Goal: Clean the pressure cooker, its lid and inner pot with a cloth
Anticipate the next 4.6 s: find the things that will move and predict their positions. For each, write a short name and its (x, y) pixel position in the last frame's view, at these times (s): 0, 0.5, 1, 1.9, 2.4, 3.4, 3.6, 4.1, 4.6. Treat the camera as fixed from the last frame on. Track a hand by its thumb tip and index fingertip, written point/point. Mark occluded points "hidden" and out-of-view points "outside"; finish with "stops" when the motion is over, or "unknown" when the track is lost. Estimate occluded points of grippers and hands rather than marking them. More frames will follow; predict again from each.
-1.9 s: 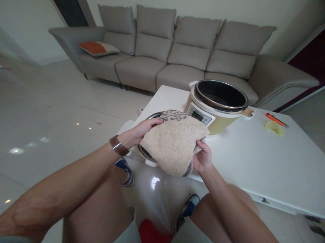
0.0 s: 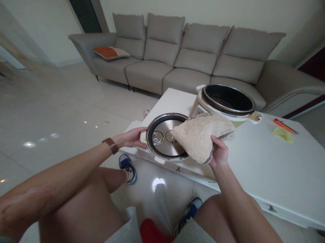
beige patterned cloth: (202, 136) (201, 135) (194, 134) (181, 131) (169, 125) (182, 138) (193, 128) (175, 145) (169, 143)
round pressure cooker lid: (168, 137) (168, 137) (173, 138) stops
left hand: (151, 131)/(153, 130) (153, 135)/(154, 129) (156, 134)/(155, 128) (159, 131)/(156, 128) (158, 127)/(158, 127) (156, 123)/(159, 126) (157, 124)/(160, 125) (156, 125)/(158, 126) (156, 126)/(158, 128)

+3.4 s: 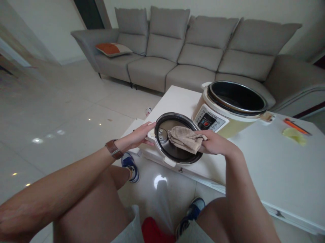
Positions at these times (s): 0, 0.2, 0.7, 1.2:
beige patterned cloth: (185, 139) (198, 128) (178, 146) (173, 144)
right hand: (197, 142)/(185, 138) (208, 133)/(198, 129) (190, 150)/(178, 147) (184, 149)/(175, 148)

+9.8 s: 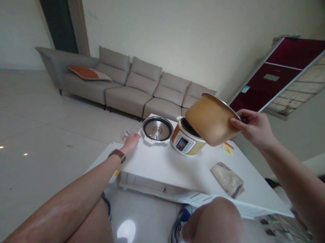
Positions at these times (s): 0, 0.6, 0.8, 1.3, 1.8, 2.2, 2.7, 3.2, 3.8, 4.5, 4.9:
beige patterned cloth: (227, 180) (227, 180) (227, 180) (227, 180) (227, 180) (229, 171) (227, 175) (228, 176) (227, 169) (199, 154) (168, 161)
gold inner pot with black lining: (212, 119) (175, 169) (173, 168) (175, 166) (174, 165) (174, 165) (175, 165) (174, 165) (175, 165) (172, 165) (177, 166)
left hand: (142, 137)/(140, 138) (155, 144)/(154, 152) (158, 149)/(155, 154) (159, 152)/(156, 154) (160, 151)/(156, 153) (161, 151)/(157, 153) (160, 152)/(157, 153) (159, 152)/(156, 153) (159, 152)/(156, 153) (159, 150)/(156, 150) (159, 152)/(156, 153)
right hand: (225, 119)/(231, 122) (186, 172)/(191, 175) (184, 179)/(186, 183) (189, 185)/(189, 187) (222, 182)/(224, 178) (224, 182)/(224, 182) (234, 188)/(237, 187) (232, 189)/(235, 188) (236, 176)/(238, 174) (203, 156)/(204, 156) (166, 173)/(166, 171)

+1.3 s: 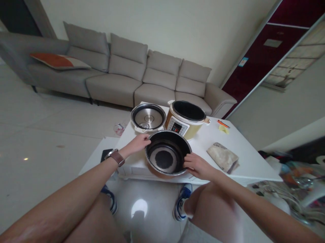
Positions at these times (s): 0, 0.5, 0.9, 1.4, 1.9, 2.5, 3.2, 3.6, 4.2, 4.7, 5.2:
beige patterned cloth: (222, 157) (222, 157) (224, 152) (222, 157) (223, 157) (221, 152) (183, 143) (157, 151) (156, 149) (161, 148) (163, 147)
gold inner pot with black lining: (168, 153) (168, 153) (168, 153) (168, 152) (168, 152) (168, 152) (166, 152) (170, 154) (166, 147) stops
right hand: (184, 170)/(184, 171) (218, 161)/(220, 157) (220, 161)/(220, 161) (230, 165)/(233, 164) (228, 166)/(230, 165) (231, 154)/(234, 152) (196, 141)/(197, 140) (159, 161)/(159, 159) (158, 165)/(150, 164) (162, 156)/(156, 153) (166, 151)/(161, 149)

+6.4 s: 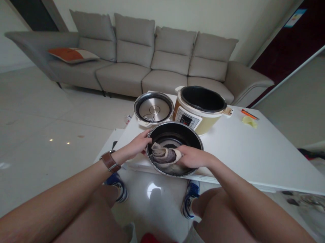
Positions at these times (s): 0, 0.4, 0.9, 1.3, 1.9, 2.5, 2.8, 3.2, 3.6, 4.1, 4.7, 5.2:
left hand: (153, 143)/(157, 133) (155, 143)/(157, 133) (152, 144)/(156, 131) (153, 147)/(157, 134) (154, 147)/(157, 134) (154, 147)/(157, 135) (154, 147)/(157, 134) (153, 147)/(157, 133) (155, 148)/(157, 134) (156, 143)/(159, 134) (156, 144)/(158, 135) (154, 150)/(158, 135)
right hand: (174, 163)/(171, 166) (168, 162)/(164, 163) (171, 158)/(164, 158) (177, 164)/(175, 166) (174, 162)/(170, 164) (174, 159)/(170, 161) (166, 162)/(161, 164) (176, 155)/(171, 156) (173, 165)/(172, 168) (168, 163)/(164, 165) (168, 162)/(161, 163) (178, 156)/(172, 159)

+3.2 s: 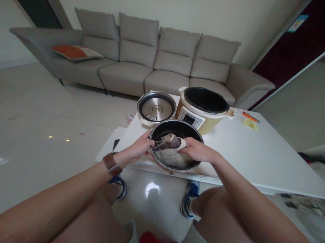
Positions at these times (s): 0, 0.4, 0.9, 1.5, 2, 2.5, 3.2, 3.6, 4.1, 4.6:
beige patterned cloth: (171, 150) (169, 156) (166, 152) (165, 151) (171, 152) (171, 154) (171, 156) (165, 153) (169, 155) (166, 157)
right hand: (179, 154)/(174, 155) (176, 164)/(175, 167) (171, 162)/(167, 164) (172, 161)/(164, 161) (181, 156)/(175, 158) (182, 159)/(175, 160) (181, 160)/(174, 161) (172, 164)/(160, 159) (179, 162)/(174, 163) (174, 168)/(168, 169)

